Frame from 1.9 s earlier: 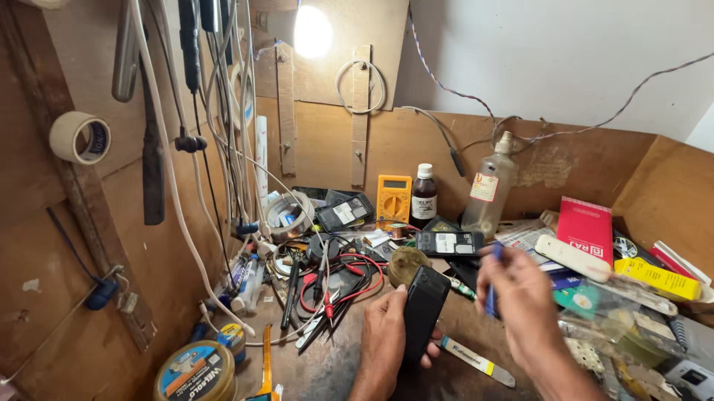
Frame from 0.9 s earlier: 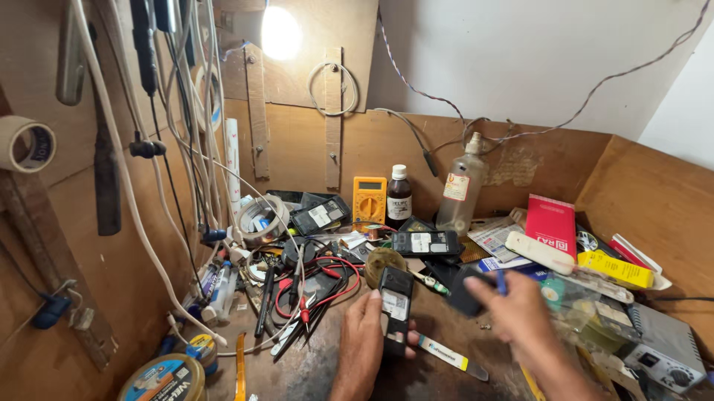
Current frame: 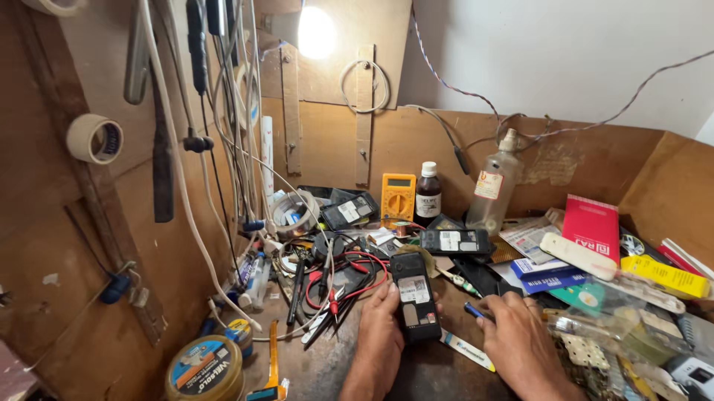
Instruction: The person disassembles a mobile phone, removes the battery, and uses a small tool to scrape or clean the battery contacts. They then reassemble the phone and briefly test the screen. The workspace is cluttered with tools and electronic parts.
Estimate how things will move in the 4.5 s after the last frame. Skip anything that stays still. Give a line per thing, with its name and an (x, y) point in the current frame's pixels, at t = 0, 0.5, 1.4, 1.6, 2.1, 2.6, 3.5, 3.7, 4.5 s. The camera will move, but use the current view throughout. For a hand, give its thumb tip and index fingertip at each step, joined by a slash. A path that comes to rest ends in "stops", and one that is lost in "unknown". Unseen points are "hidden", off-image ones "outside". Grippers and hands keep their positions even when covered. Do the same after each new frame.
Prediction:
black mobile phone: (415, 297) (419, 303) (413, 308) (412, 307) (411, 307) (416, 312) (413, 308) (413, 310) (407, 309)
blue screwdriver: (477, 314) hidden hidden hidden (534, 339) stops
flat metal pry tool with white and yellow grip: (469, 352) (462, 326) (477, 306) (446, 309) (450, 315) (458, 341) (450, 316) (457, 335) hidden
black plastic phone housing frame: (415, 297) (419, 303) (413, 308) (412, 307) (411, 307) (416, 312) (413, 308) (413, 310) (407, 309)
left hand: (396, 285)/(416, 280) (416, 305)/(418, 288) (413, 311)/(408, 277) (413, 309)/(407, 280) (417, 309)/(409, 282) (419, 312)/(413, 282) (418, 311)/(410, 285) (417, 312)/(409, 283) (411, 310)/(402, 285)
right hand: (477, 319)/(484, 303) (459, 325)/(470, 319) (468, 305)/(470, 294) (443, 307)/(446, 296) (437, 302)/(442, 290) (438, 301)/(440, 302) (434, 297)/(440, 294) (435, 302)/(436, 304) (433, 314)/(438, 315)

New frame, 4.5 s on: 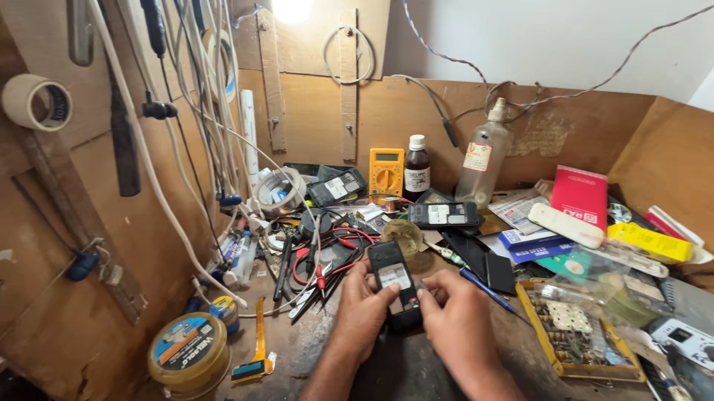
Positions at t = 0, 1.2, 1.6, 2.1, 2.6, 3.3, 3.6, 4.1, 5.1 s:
flat metal pry tool with white and yellow grip: hidden (430, 292) (437, 303) (445, 315) (426, 288) (434, 302) (437, 307) (442, 317) (422, 263)
right hand: (420, 288)/(425, 289) (419, 288)/(422, 277) (417, 286)/(421, 280) (424, 285)/(424, 286) (420, 286)/(420, 283) (413, 288)/(420, 290) (413, 288)/(418, 288) (419, 286)/(423, 288) (415, 262)/(418, 261)

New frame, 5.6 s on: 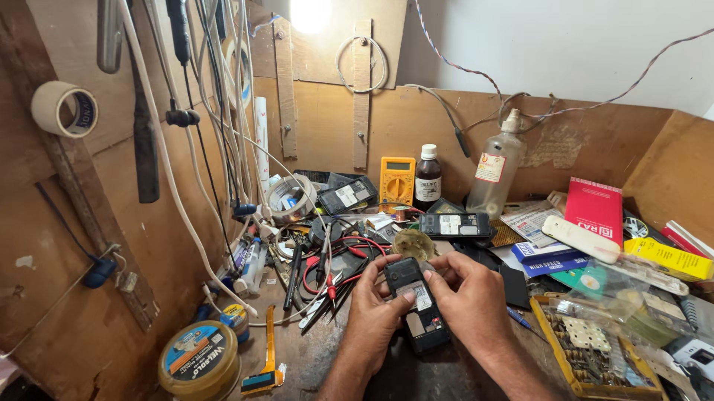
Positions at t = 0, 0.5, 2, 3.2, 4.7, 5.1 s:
flat metal pry tool with white and yellow grip: (433, 273) hidden (452, 301) (459, 332) (461, 337) (456, 340)
left hand: (414, 297)/(402, 257) (414, 298)/(401, 260) (413, 301)/(401, 262) (403, 291)/(396, 261) (401, 290)/(397, 262) (413, 304)/(404, 266)
right hand: (428, 272)/(431, 266) (424, 276)/(432, 275) (432, 275)/(433, 277) (432, 298)/(434, 296) (437, 310)/(437, 309) (432, 303)/(438, 303)

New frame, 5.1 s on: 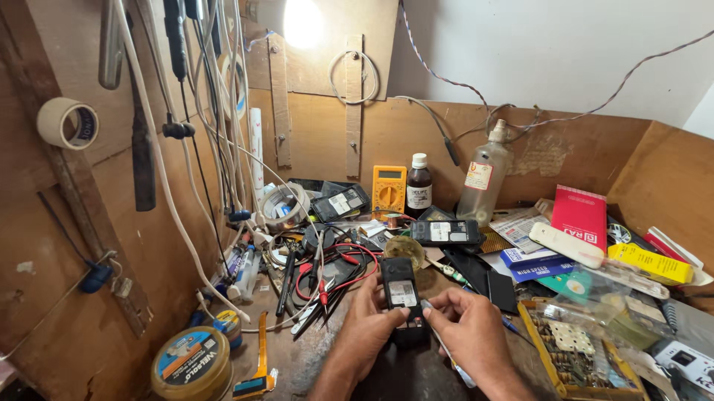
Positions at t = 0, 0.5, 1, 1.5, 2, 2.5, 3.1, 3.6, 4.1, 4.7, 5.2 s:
black mobile phone: (404, 301) (398, 297) (395, 298) (391, 292) (388, 288) (387, 288) (385, 291) (433, 313) (406, 298) (407, 307) (406, 308)
flat metal pry tool with white and yellow grip: (447, 346) (442, 353) (451, 349) (445, 354) (438, 344) (447, 340) (457, 336) (476, 342) (467, 309) (436, 283) (418, 280)
black plastic phone housing frame: (404, 301) (398, 297) (395, 298) (391, 292) (388, 288) (387, 288) (385, 291) (433, 313) (406, 298) (407, 307) (406, 308)
left hand: (406, 311)/(397, 273) (399, 307)/(389, 270) (397, 306)/(387, 272) (392, 297)/(382, 268) (389, 293)/(384, 267) (388, 292)/(383, 267) (384, 292)/(387, 271) (434, 318)/(434, 311) (396, 285)/(393, 278) (401, 294)/(393, 270) (402, 295)/(394, 272)
right hand: (424, 310)/(430, 310) (423, 316)/(427, 322) (429, 317)/(430, 319) (426, 316)/(429, 317) (421, 312)/(423, 311) (422, 316)/(426, 308) (449, 299)/(443, 297) (465, 290)/(458, 308) (449, 301)/(443, 316) (428, 287)/(426, 273) (412, 282)/(411, 270)

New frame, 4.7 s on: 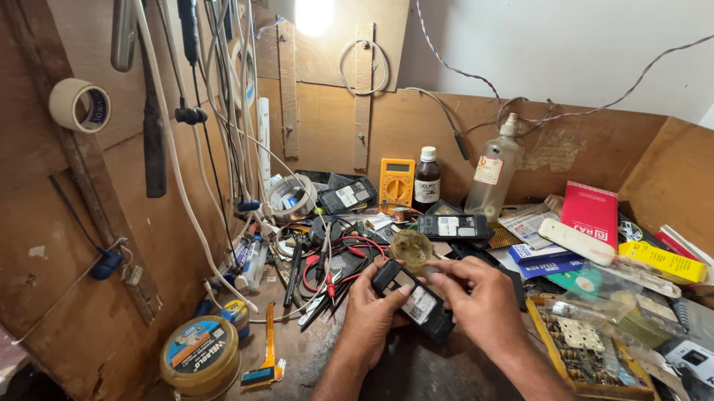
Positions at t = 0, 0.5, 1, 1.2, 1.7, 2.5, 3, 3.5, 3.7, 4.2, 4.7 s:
flat metal pry tool with white and yellow grip: (444, 276) (426, 273) (427, 274) (428, 275) (430, 277) (443, 290) (432, 286) (432, 292) (446, 305) (456, 302) hidden
right hand: (435, 279)/(433, 266) (419, 274)/(418, 263) (416, 287)/(412, 266) (416, 269)/(417, 261) (421, 274)/(421, 271) (418, 268)/(418, 269) (417, 273)/(417, 271) (432, 293)/(438, 286) (431, 291)/(436, 294) (442, 298)/(440, 296) (441, 302)/(443, 292)

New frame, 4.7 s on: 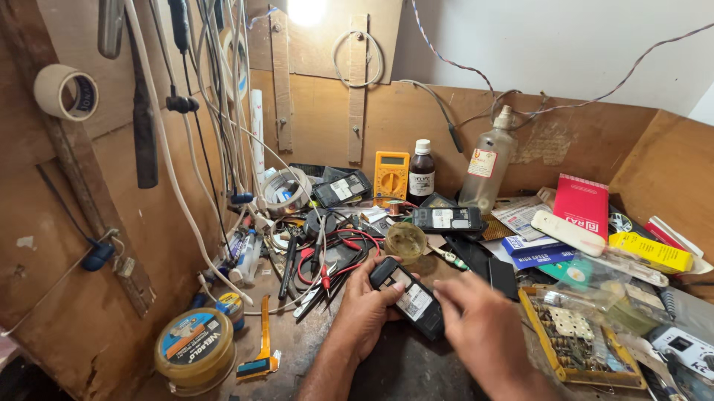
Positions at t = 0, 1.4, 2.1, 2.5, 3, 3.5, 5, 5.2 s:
black mobile phone: (411, 297) (418, 289) (422, 296) (420, 296) (418, 301) (419, 304) (451, 292) (447, 305)
flat metal pry tool with white and yellow grip: hidden (479, 292) (494, 290) (509, 279) (515, 302) (543, 276) (522, 327) (512, 318)
black plastic phone housing frame: (411, 297) (421, 284) (432, 284) (440, 268) (458, 278) (504, 264) (507, 270) (507, 270)
left hand: (403, 285)/(400, 259) (380, 253)/(399, 245) (406, 268)/(407, 244) (405, 269)/(407, 244) (406, 283)/(404, 255) (406, 277)/(406, 259) (422, 284)/(426, 273) (430, 307)/(438, 283)
right hand: (437, 291)/(439, 281) (426, 317)/(447, 304) (442, 313)/(457, 306) (452, 298)/(470, 292) (461, 308)/(482, 308) (501, 289)/(540, 286) (494, 286)/(495, 289) (490, 268)/(483, 278)

